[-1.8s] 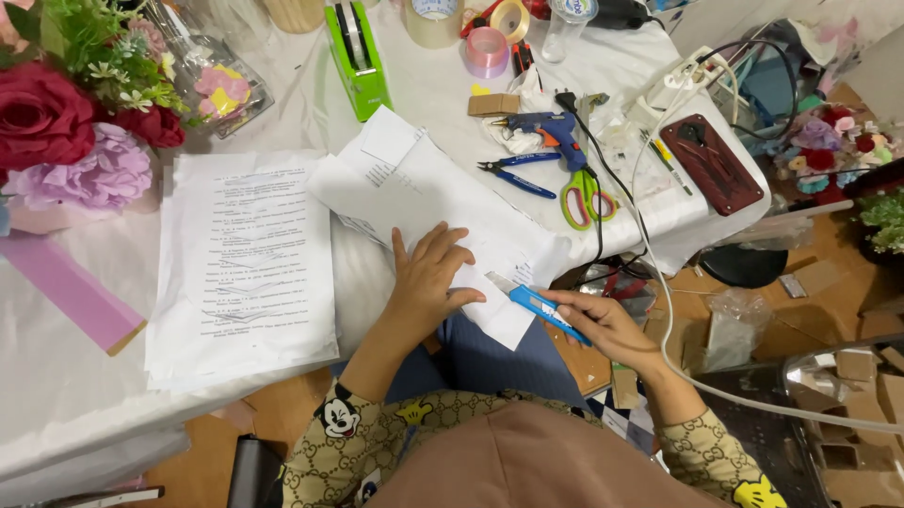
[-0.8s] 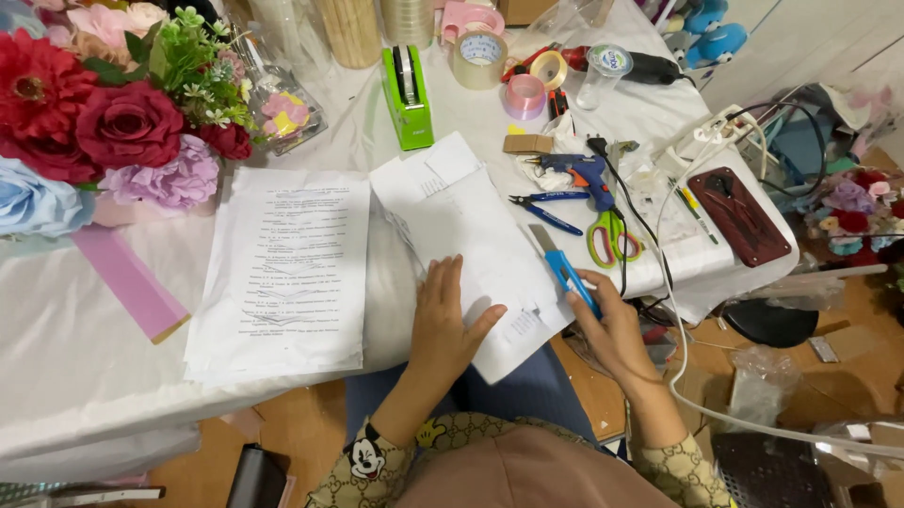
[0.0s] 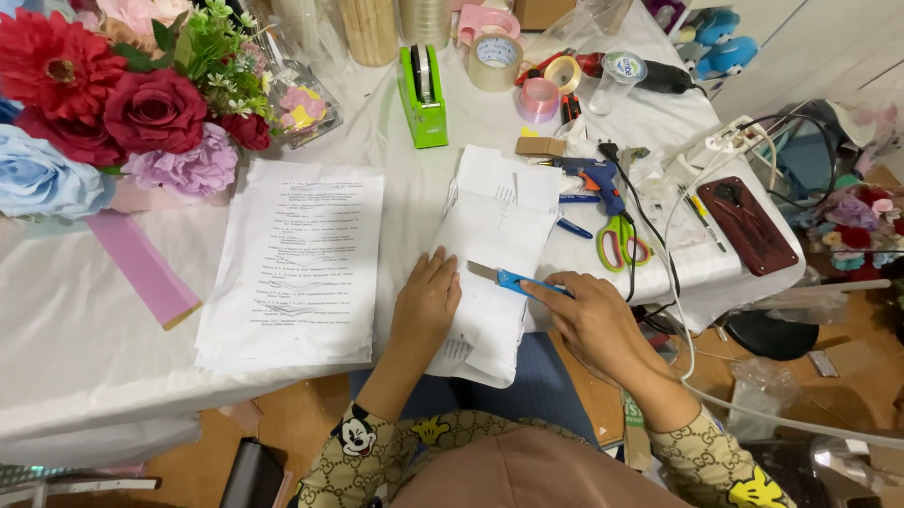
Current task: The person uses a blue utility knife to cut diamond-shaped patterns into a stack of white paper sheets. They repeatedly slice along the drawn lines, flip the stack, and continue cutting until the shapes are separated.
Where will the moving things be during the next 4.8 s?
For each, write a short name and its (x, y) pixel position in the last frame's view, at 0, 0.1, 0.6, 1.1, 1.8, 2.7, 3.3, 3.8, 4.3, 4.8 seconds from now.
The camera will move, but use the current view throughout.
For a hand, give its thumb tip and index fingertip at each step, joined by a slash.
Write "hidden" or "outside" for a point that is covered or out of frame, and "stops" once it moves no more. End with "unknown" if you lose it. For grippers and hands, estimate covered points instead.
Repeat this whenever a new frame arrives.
blue utility knife: (520, 284) (519, 280) (515, 260) (528, 247) (563, 261) (628, 281) (627, 220) (548, 307) (545, 309) (539, 311)
stack of white paper with cuts: (490, 265) (490, 265) (488, 266) (489, 265) (491, 265) (496, 284) (516, 289) (529, 292) stops
left hand: (456, 276)/(455, 257) (455, 276)/(454, 258) (457, 278)/(458, 261) (437, 270)/(439, 250) (417, 303)/(425, 271) (554, 383)/(561, 364) (525, 373)/(518, 337) (495, 310)/(476, 277) stops
right hand: (553, 303)/(527, 284) (553, 300)/(527, 281) (536, 277)/(514, 260) (551, 271)/(535, 250) (557, 289)/(563, 261) (601, 305)/(625, 280) (627, 239)/(632, 211) (568, 324)/(554, 306) (570, 326)/(553, 307) (559, 332)/(547, 312)

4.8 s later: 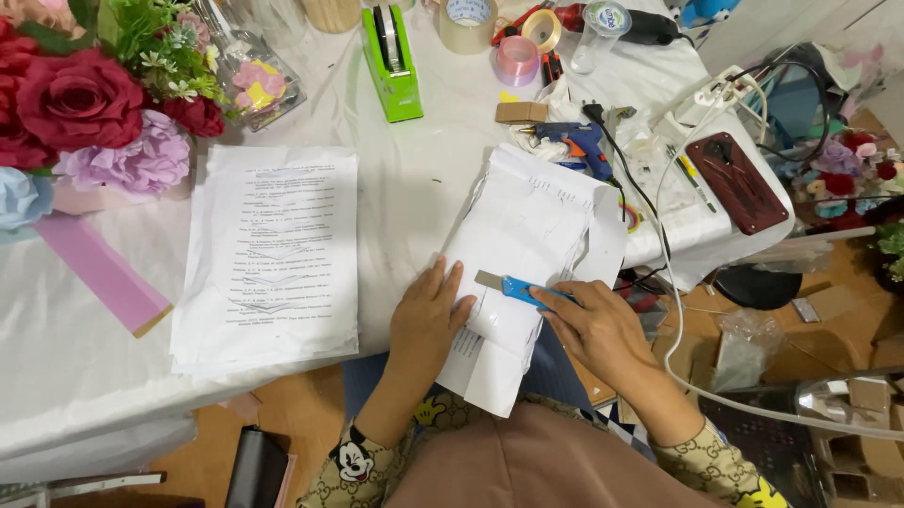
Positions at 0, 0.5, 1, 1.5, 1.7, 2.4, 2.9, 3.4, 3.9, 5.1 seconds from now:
blue utility knife: (525, 291) (523, 282) (530, 267) (530, 282) (525, 292) (524, 320) (515, 314) (514, 307) (520, 307) (531, 294)
stack of white paper with cuts: (518, 270) (521, 270) (521, 270) (519, 270) (518, 271) (517, 273) (511, 269) (505, 260) (506, 260) (506, 246)
left hand: (474, 296)/(458, 263) (475, 299)/(460, 267) (475, 300)/(460, 267) (473, 321)/(450, 270) (469, 332)/(453, 281) (457, 324)/(454, 295) (458, 326)/(456, 299) (461, 322)/(458, 297) (463, 321)/(455, 302) (470, 310)/(457, 294)
right hand: (547, 311)/(533, 291) (542, 301)/(528, 282) (547, 290)/(535, 270) (550, 298)/(537, 279) (546, 309)/(531, 290) (552, 335)/(535, 321) (537, 331)/(523, 319) (537, 324)/(521, 310) (545, 321)/(528, 310) (555, 313)/(540, 299)

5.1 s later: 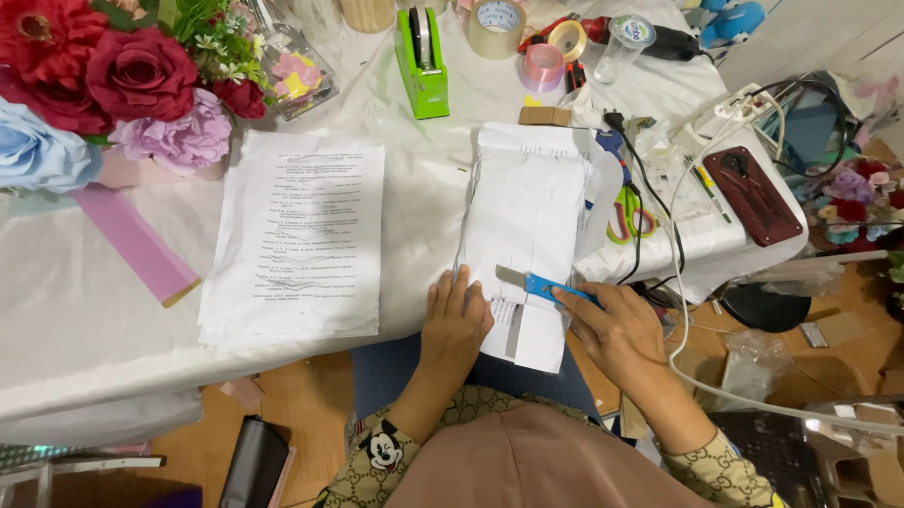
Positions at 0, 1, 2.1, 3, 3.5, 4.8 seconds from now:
blue utility knife: (548, 288) (546, 276) (544, 261) (552, 256) (553, 251) (608, 278)
stack of white paper with cuts: (524, 243) (514, 229) (505, 221) (499, 223) (502, 227) (510, 243)
left hand: (486, 303)/(475, 286) (504, 288)/(482, 269) (499, 283)/(477, 266) (485, 275)/(459, 251) (459, 282)/(455, 258) (546, 316)/(540, 270)
right hand: (571, 308)/(557, 293) (568, 294)/(555, 283) (576, 275)/(556, 269) (528, 294)/(557, 234) (556, 288)/(584, 222) (590, 300)/(595, 288)

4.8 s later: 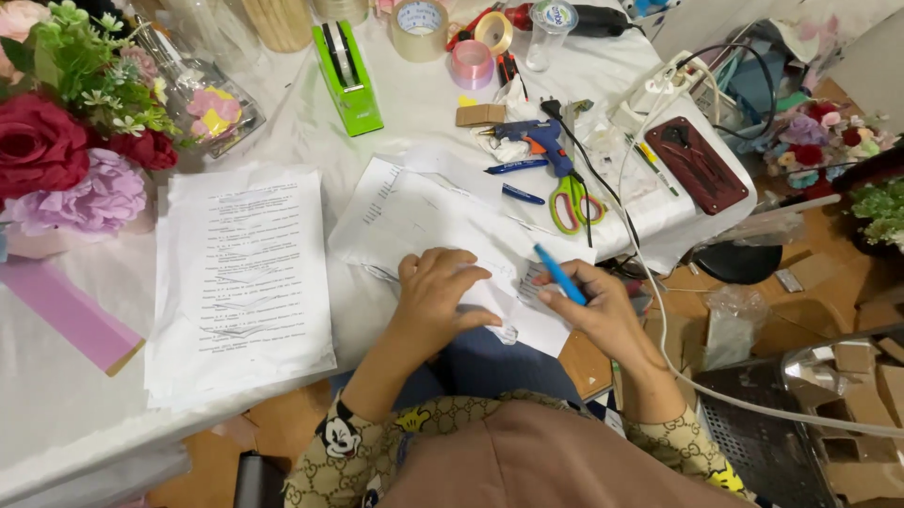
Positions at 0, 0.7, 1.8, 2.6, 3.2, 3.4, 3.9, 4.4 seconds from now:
blue utility knife: (557, 272) (553, 279) (552, 281) (590, 242) (552, 266) (548, 259) (549, 259) (558, 258)
left hand: (500, 320)/(489, 274) (483, 292)/(484, 276) (497, 293)/(487, 291) (521, 281)/(497, 242) (510, 259)/(489, 234) (511, 260)/(491, 234) (512, 259)/(493, 233) (510, 265)/(514, 248)
right hand: (542, 297)/(545, 284) (525, 311)/(542, 294) (525, 310)/(543, 294) (591, 266)/(598, 229) (568, 291)/(559, 267) (561, 286)/(554, 260) (563, 288)/(562, 267) (575, 285)/(571, 267)

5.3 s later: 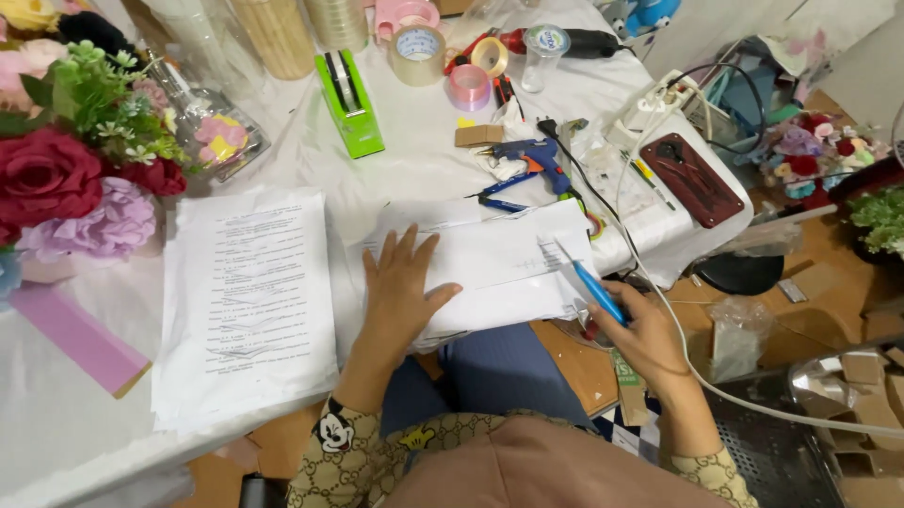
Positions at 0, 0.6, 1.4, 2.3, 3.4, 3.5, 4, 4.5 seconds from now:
blue utility knife: (595, 288) (561, 253) (528, 292) (523, 294) (552, 262) (540, 243) (492, 243) (485, 252)
stack of white paper with cuts: (473, 271) (479, 283) (493, 281) (494, 282) (475, 271) (467, 263) (458, 262) (452, 261)
left hand: (460, 285)/(434, 238) (466, 333)/(425, 304) (471, 318)/(445, 285) (471, 318)/(462, 282) (466, 313)/(435, 281) (465, 309)/(425, 274) (470, 312)/(392, 272) (460, 334)/(388, 278)
right hand: (589, 313)/(597, 288) (556, 273)/(562, 242) (546, 308)/(531, 287) (541, 315)/(532, 292) (533, 282)/(550, 259) (526, 263)/(540, 237) (480, 287)/(508, 222) (508, 291)/(500, 219)

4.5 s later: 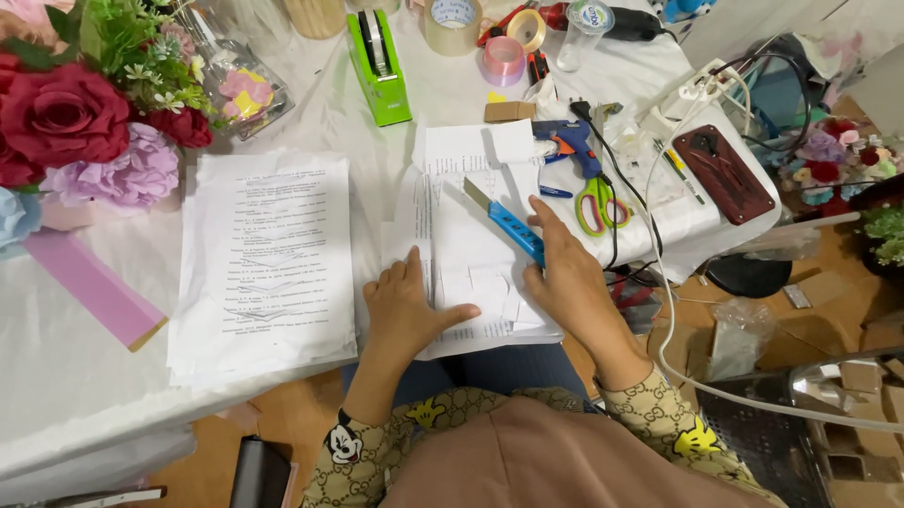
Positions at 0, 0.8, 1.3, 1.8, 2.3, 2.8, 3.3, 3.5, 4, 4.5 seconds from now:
blue utility knife: (516, 230) (572, 210) (634, 252) (594, 317) (577, 305) (575, 298) stops
left hand: (483, 311)/(411, 251) (526, 334)/(469, 277) (521, 277)/(516, 248) (531, 253)/(541, 233) stops
right hand: (536, 271)/(534, 197) (557, 247)/(566, 210) (628, 268)/(624, 252) (607, 320)/(598, 288) (588, 302)/(583, 272) (587, 292)/(582, 262) (592, 297)/(587, 266) (591, 300)/(587, 268) (588, 292)/(582, 260) (588, 299)/(579, 267)

